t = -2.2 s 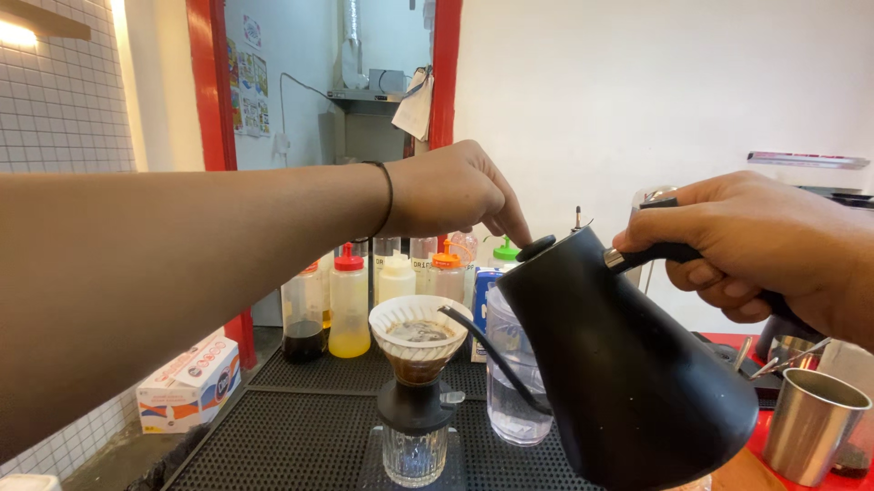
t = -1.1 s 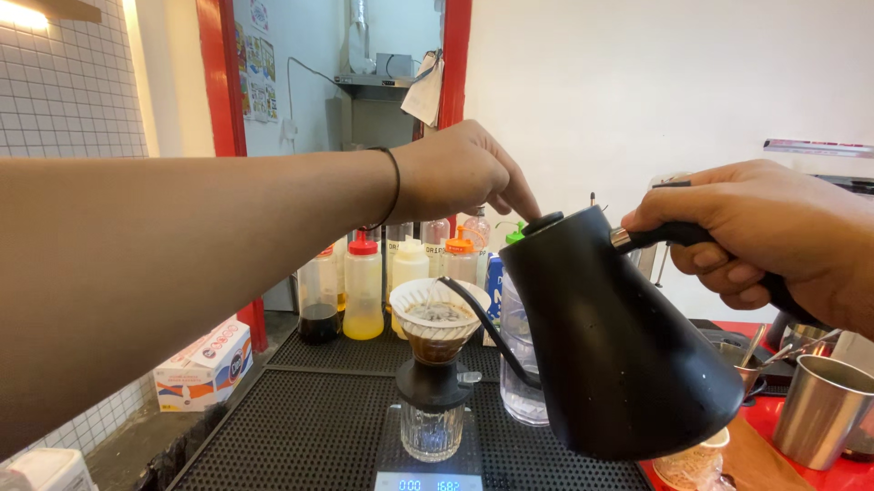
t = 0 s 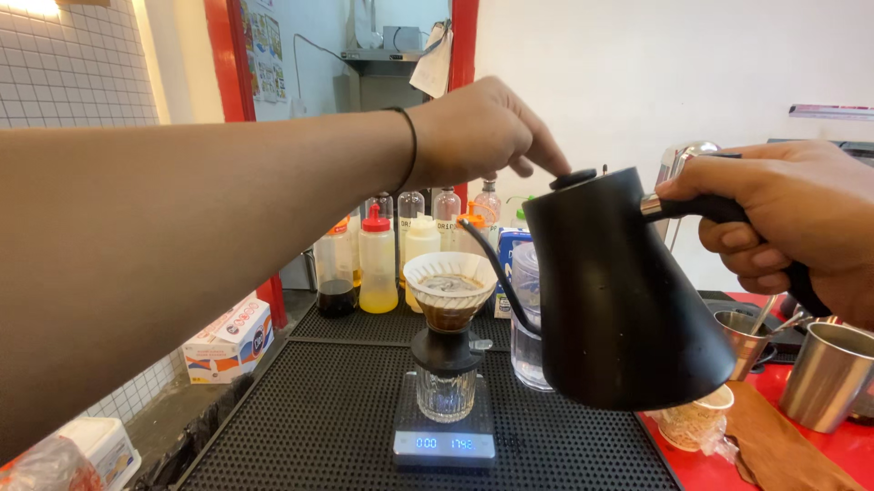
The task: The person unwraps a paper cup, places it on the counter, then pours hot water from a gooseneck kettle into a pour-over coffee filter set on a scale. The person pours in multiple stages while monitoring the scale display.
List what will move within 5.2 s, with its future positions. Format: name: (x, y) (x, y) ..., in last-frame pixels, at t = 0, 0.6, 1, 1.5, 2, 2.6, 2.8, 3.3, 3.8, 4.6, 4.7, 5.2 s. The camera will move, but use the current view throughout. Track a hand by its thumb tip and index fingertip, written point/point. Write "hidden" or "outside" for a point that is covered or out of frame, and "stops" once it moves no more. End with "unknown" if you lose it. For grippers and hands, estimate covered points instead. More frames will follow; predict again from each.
black gooseneck kettle: (621, 297) (609, 307) (611, 312) (596, 309) (593, 332) (637, 394) (643, 401) (630, 440) (655, 442) (656, 447) (647, 432) (615, 426)
left hand: (509, 155)/(567, 172) (524, 167)/(584, 182) (528, 169)/(589, 184) (512, 157)/(576, 182) (507, 179)/(569, 202) (445, 169)/(508, 183) (468, 201)/(528, 214) (591, 376)/(632, 353) (649, 405)/(654, 369) (649, 410)/(662, 360) (629, 442)/(644, 377) outside
right hand: (667, 188)/(674, 220) (688, 221)/(687, 252) (692, 229)/(687, 261) (683, 230)/(679, 261) (698, 255)/(688, 293) (790, 344)/(781, 402) (780, 372)/(778, 426) (720, 415)/(712, 455) (702, 414)/(703, 454) (701, 413)/(704, 461) (700, 416)/(703, 458) (695, 413)/(693, 450)

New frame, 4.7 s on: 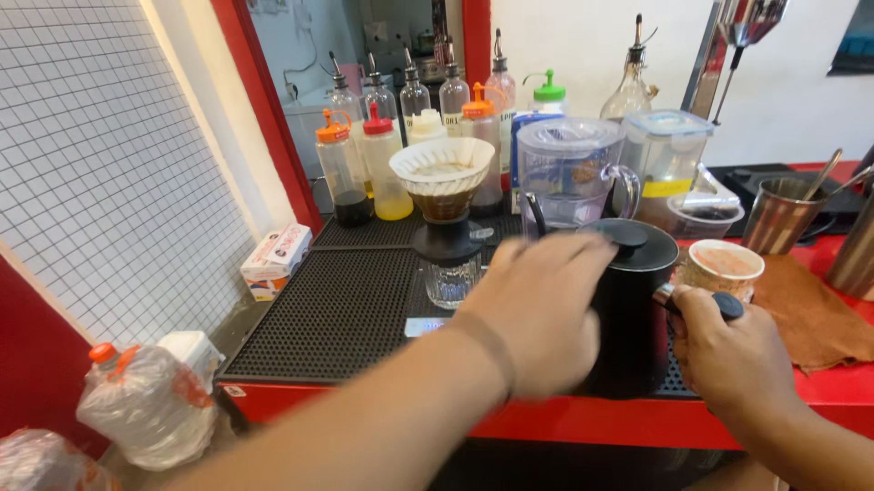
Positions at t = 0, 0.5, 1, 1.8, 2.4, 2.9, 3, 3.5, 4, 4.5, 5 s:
black gooseneck kettle: (628, 316) (604, 317) (603, 321) (597, 318) (599, 320) (606, 316) (607, 316) (606, 321) (599, 319) (602, 329) (634, 287)
left hand: (582, 316)/(604, 254) (386, 467)/(400, 441) (345, 456)/(358, 436) (355, 431)/(350, 389) (349, 442)/(352, 387) (347, 430)/(352, 378) (349, 429)/(352, 378) (359, 431)/(348, 380) (378, 313)/(397, 308) (339, 333)/(368, 334) (371, 185)/(406, 195)
right hand: (683, 297)/(684, 335) (686, 297)/(681, 333) (682, 315)/(682, 341) (680, 301)/(677, 339) (678, 309)/(679, 332) (692, 296)/(689, 334) (691, 294)/(690, 332) (679, 295)/(675, 330) (656, 301)/(669, 305) (670, 302)/(678, 307) (735, 224)/(752, 265)

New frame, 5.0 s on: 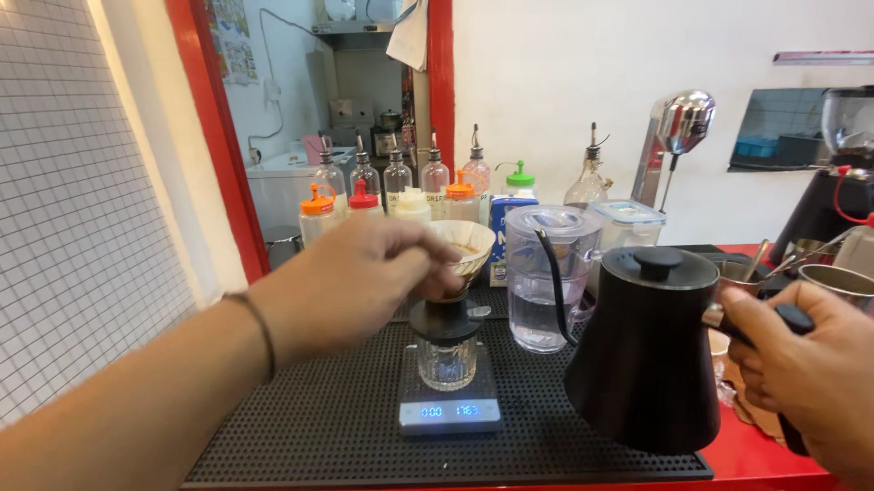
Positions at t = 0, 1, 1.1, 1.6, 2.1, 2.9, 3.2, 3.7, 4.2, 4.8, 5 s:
black gooseneck kettle: (646, 352) (635, 251) (635, 254) (632, 233) (639, 258) (639, 243) (633, 246) (641, 247) (632, 234) (630, 231) (638, 229)
left hand: (431, 259)/(455, 267) (490, 136)/(558, 150) (490, 135)/(561, 146) (486, 111)/(562, 129) (481, 137)/(553, 159) (485, 123)/(549, 148) (469, 120)/(539, 147) (481, 128)/(549, 153) (482, 114)/(551, 132) stops
right hand: (733, 297)/(751, 333) (683, 120)/(702, 162) (675, 119)/(700, 161) (654, 99)/(677, 136) (636, 124)/(655, 163) (619, 111)/(661, 146) (614, 108)/(654, 141) (618, 117)/(658, 150) (623, 104)/(660, 139) (625, 97)/(663, 130) (625, 99)/(665, 131)

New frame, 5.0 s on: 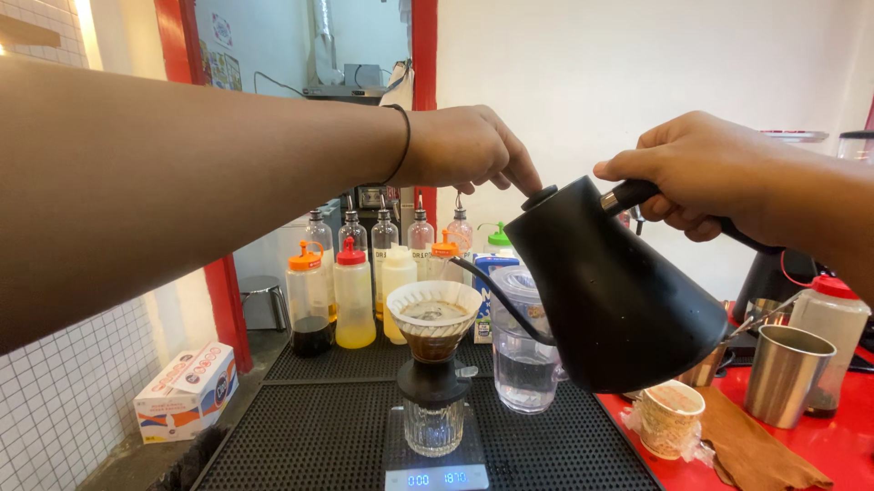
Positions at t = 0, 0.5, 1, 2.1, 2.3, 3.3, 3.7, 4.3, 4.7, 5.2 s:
black gooseneck kettle: (615, 291) (612, 313) (619, 314) (614, 322) (601, 305) (612, 304) (606, 317) (601, 286) (619, 317) (604, 285)
left hand: (474, 177)/(536, 196) (482, 184)/(534, 212) (486, 190)/(546, 214) (490, 185)/(538, 215) (488, 177)/(537, 203) (494, 181)/(542, 207) (495, 182)/(539, 209) (504, 162)/(555, 181) (491, 187)/(538, 214) (485, 161)/(534, 186)
right hand: (599, 172)/(636, 202) (594, 185)/(632, 212) (598, 190)/(636, 220) (595, 194)/(633, 223) (600, 185)/(629, 218) (596, 187)/(634, 219) (606, 192)/(632, 226) (630, 177)/(647, 202) (608, 193)/(635, 226) (597, 166)/(632, 195)

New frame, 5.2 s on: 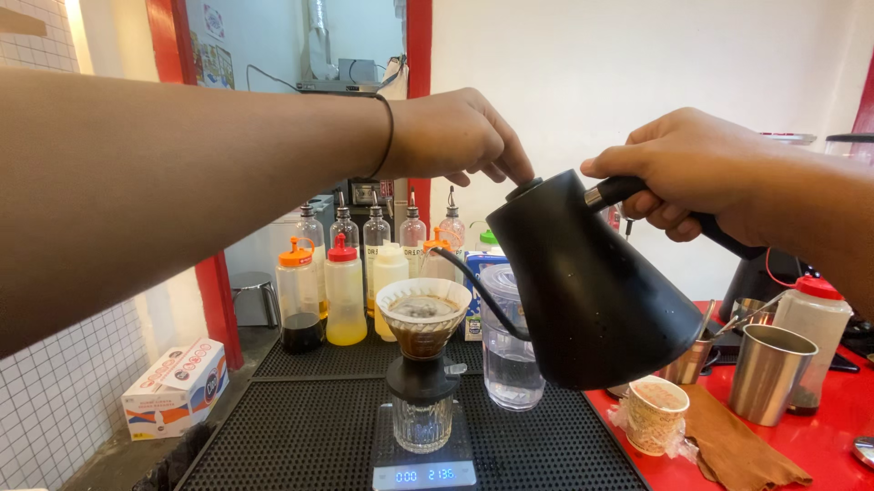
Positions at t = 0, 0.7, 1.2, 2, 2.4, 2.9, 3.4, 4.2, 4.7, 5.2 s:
black gooseneck kettle: (594, 285) (587, 298) (605, 317) (601, 308) (600, 294) (584, 298) (585, 288) (599, 312) (598, 302) (600, 298)
left hand: (477, 160)/(527, 185) (478, 171)/(527, 195) (479, 185)/(525, 213) (476, 176)/(522, 206) (479, 176)/(526, 204) (485, 165)/(530, 193) (500, 169)/(547, 185) (498, 193)/(547, 213) (497, 182)/(552, 207) (480, 184)/(546, 202)
right hand: (588, 166)/(623, 196) (580, 179)/(619, 206) (580, 191)/(619, 218) (579, 184)/(618, 211) (580, 177)/(616, 203) (600, 181)/(624, 209) (623, 185)/(634, 206) (627, 208)/(634, 232) (617, 201)/(636, 224) (610, 191)/(637, 215)

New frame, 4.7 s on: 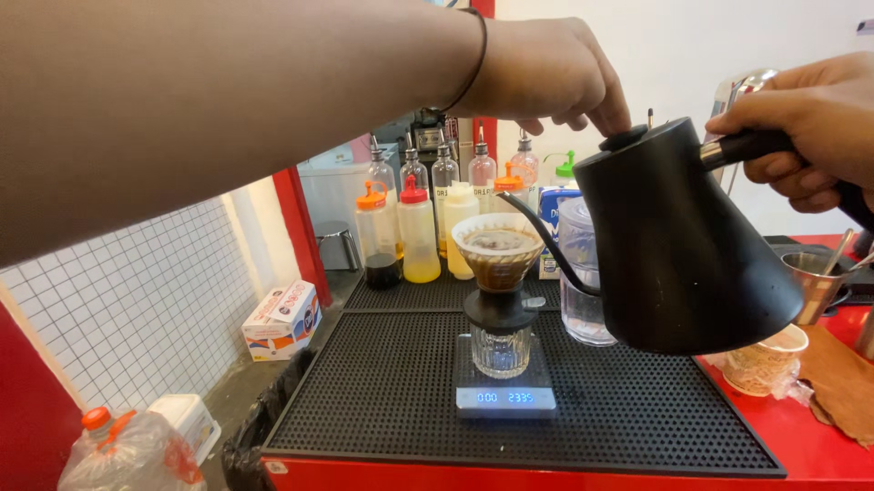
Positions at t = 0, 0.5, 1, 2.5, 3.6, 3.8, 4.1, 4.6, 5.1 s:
black gooseneck kettle: (683, 243) (685, 238) (687, 229) (723, 253) (701, 259) (691, 244) (706, 256) (680, 234) (700, 252)
left hand: (570, 107)/(633, 133) (550, 111)/(627, 128) (550, 96)/(625, 114) (562, 120)/(621, 147) (567, 110)/(615, 143) (564, 110)/(619, 136) (567, 126)/(620, 155) (560, 97)/(618, 121) (554, 112)/(605, 145)
right hand: (713, 125)/(737, 150) (705, 113)/(740, 139) (722, 105)/(758, 132) (717, 120)/(742, 147) (701, 121)/(718, 158) (701, 113)/(722, 150) (698, 125)/(722, 155) (707, 101)/(725, 134) (692, 117)/(722, 147)

